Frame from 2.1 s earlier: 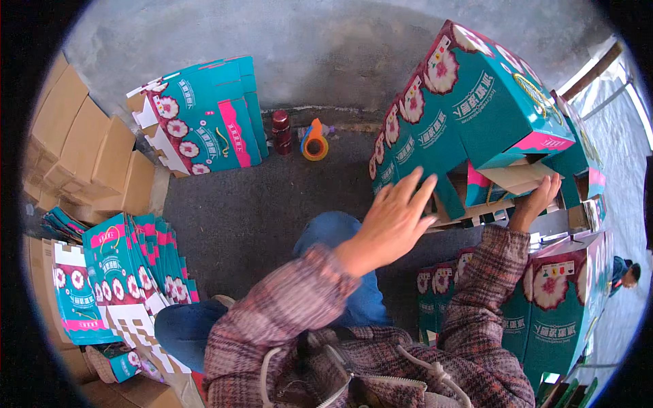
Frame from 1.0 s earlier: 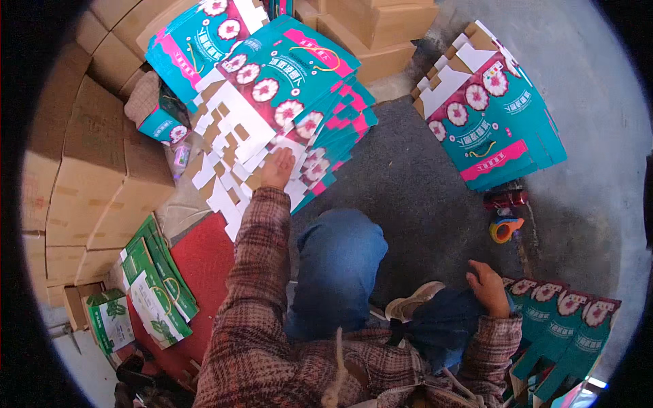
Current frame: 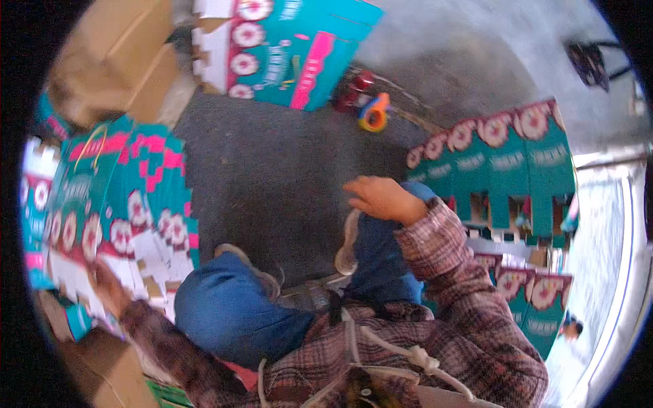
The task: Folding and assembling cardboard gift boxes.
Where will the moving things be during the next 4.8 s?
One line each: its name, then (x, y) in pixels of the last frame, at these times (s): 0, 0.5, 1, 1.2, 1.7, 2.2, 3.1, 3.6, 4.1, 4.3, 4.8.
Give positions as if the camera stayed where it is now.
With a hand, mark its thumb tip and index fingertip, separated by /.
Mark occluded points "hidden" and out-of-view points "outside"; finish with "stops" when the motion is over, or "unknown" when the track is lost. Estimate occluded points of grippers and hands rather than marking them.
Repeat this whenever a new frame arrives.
teal and pink gift box with yellow handle: (82, 204) (172, 179) (244, 194) (249, 188) (245, 194) (226, 185) (206, 170) (217, 180) (250, 208) (275, 204) (327, 224)
stack of assembled teal gift boxes: (490, 168) (505, 172) (501, 173) (499, 174) (505, 168) (506, 229) stops
stack of assembled teal gift boxes: (515, 301) (515, 301) (515, 301) (515, 301) (515, 301) (515, 301) (475, 316) (473, 322) (512, 323) stops
left hand: (96, 267)/(96, 252) (127, 289)/(130, 270) (165, 245)/(173, 227) (172, 242)/(181, 224) (172, 249)/(175, 237) (161, 228)/(164, 216) (158, 222)/(156, 207) (186, 235)/(184, 222) (218, 281)/(208, 267) (271, 287)/(263, 278) (332, 301)/(325, 278)
right hand: (361, 197)/(356, 181) (409, 165)/(415, 165) (420, 172)/(428, 173) (429, 176)/(436, 177) (434, 178)/(434, 182) (364, 284)/(365, 280) (427, 294)/(422, 295) (426, 299)/(420, 299) (430, 237)/(426, 229) (451, 215)/(443, 196) (359, 178)/(339, 179)

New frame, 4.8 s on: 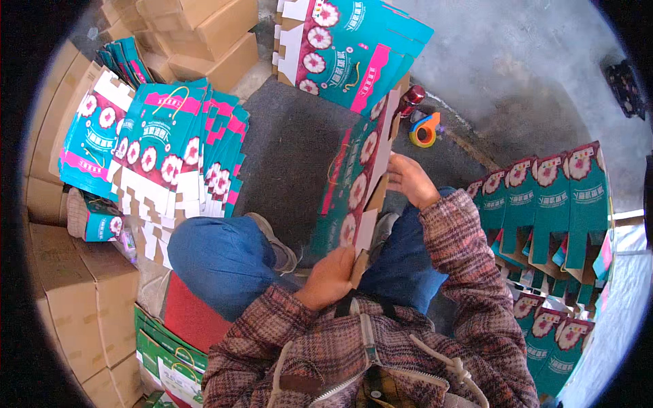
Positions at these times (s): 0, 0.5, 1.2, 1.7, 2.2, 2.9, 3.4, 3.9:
teal and pink gift box with yellow handle: (359, 178) (362, 178) (311, 112) (351, 194) (349, 189) (354, 179) (355, 180) (351, 168)
left hand: (357, 272)/(354, 247) (349, 238)/(339, 215) (206, 202)/(148, 146) (332, 201)/(320, 174) (320, 201)/(314, 171) (327, 247)/(342, 211) (341, 265)/(335, 241) (382, 251)/(359, 217)
right hand: (396, 150)/(380, 154) (393, 160)/(388, 165) (379, 129)/(374, 117) (349, 158)/(348, 156) (369, 175)/(368, 168) (392, 127)/(389, 119) (391, 129)/(388, 123) (392, 132)/(392, 117)

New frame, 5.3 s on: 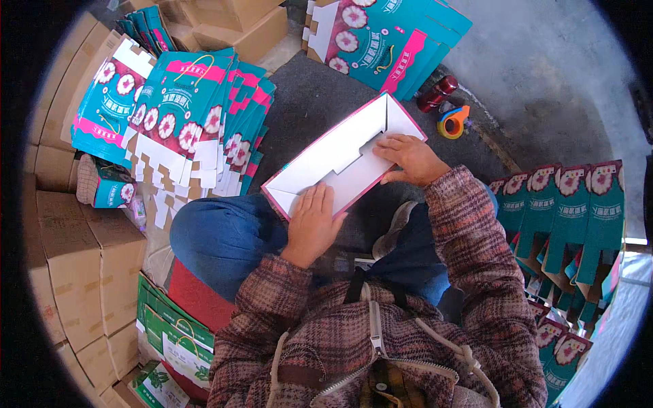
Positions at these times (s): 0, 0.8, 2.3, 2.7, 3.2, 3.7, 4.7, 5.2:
teal and pink gift box with yellow handle: (342, 161) (347, 181) (349, 136) (362, 147) (356, 156) (355, 161) stops
left hand: (342, 213)/(330, 186) (272, 187)/(281, 187) (259, 171)/(274, 162) (278, 176)/(277, 161) (279, 173)/(287, 166) (327, 184)/(305, 173) (295, 175)/(298, 184) (299, 174)/(302, 184)
right hand: (385, 180)/(378, 146) (409, 109)/(408, 127) (432, 120)/(416, 122) (434, 124)/(422, 124) (427, 127)/(415, 132) (402, 157)/(406, 142) (406, 182)/(404, 148) (411, 174)/(416, 153)

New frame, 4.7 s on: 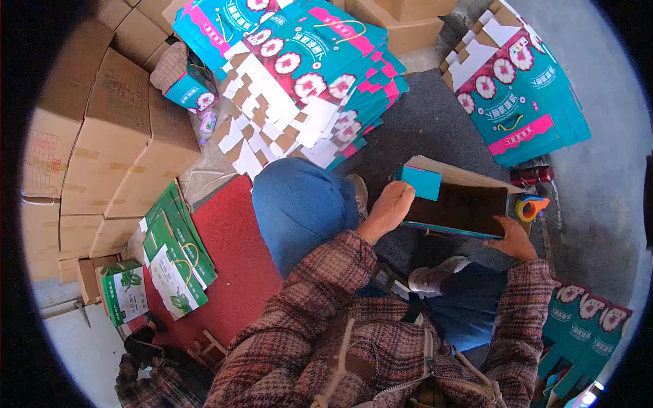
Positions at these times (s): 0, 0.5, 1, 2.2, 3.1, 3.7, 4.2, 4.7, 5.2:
left hand: (411, 187)/(405, 195) (415, 188)/(408, 196) (394, 184)/(406, 187) (418, 171)/(409, 175) (409, 192)/(407, 182) (406, 194)/(405, 179) (410, 196)/(403, 177) (410, 194)/(404, 177) (404, 193)/(416, 180)
right hand: (486, 242)/(496, 212) (492, 237)/(504, 222) (488, 233)/(497, 218) (486, 230)/(493, 212) (482, 238)/(497, 224) (491, 230)/(504, 216) (504, 225)/(516, 223) (488, 248)/(498, 225) (485, 261)/(491, 234)

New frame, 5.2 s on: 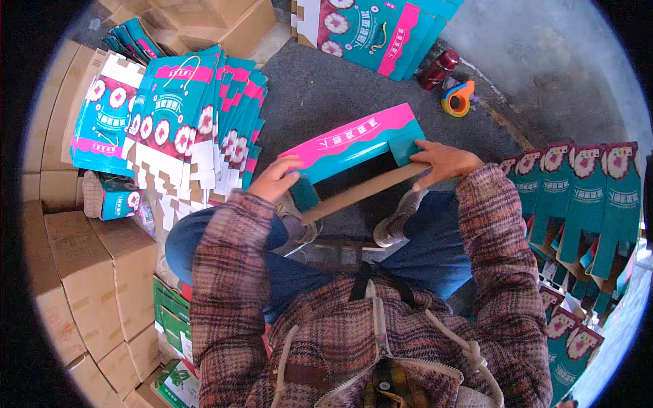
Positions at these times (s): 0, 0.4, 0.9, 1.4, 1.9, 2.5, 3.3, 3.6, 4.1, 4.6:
teal and pink gift box with yellow handle: (355, 163) (358, 160) (373, 146) (469, 159) (483, 180) (474, 173) (473, 180) (482, 194) (485, 195) (502, 171)
left hand: (296, 176)/(301, 157) (317, 172)/(296, 147) (314, 165)/(309, 162) (417, 184)/(417, 163) (447, 203)/(444, 179) (443, 176)/(433, 157) (446, 187)/(441, 166) (452, 202)/(450, 179) (419, 156)/(412, 144) (175, 165)/(177, 164)
right hand: (417, 188)/(416, 156) (406, 159)/(411, 117) (419, 132)/(435, 122) (490, 209)/(508, 197) (492, 232)/(504, 227) (488, 206)/(498, 206) (488, 213)/(500, 210) (495, 222)/(507, 219) (490, 230)/(500, 225) (494, 141)/(492, 120)

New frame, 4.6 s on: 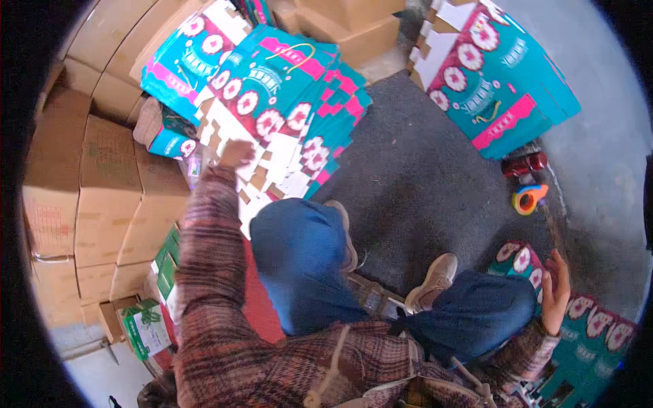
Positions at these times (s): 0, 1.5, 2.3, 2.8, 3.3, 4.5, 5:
teal and pink gift box with yellow handle: (255, 94) (360, 82) (431, 187) (435, 189) (451, 197) (439, 185) (459, 190)
left hand: (249, 145)/(252, 144) (242, 121)/(247, 107) (402, 129)/(391, 135) (374, 72)/(402, 92) (458, 256)/(443, 180) (365, 195)/(365, 181) (403, 228)/(419, 201)
right hand: (549, 270)/(556, 250) (513, 252)/(522, 232) (506, 252)/(500, 241) (506, 247)/(500, 242) (476, 203)/(467, 201) (526, 205)/(515, 208) (527, 187)/(519, 191)

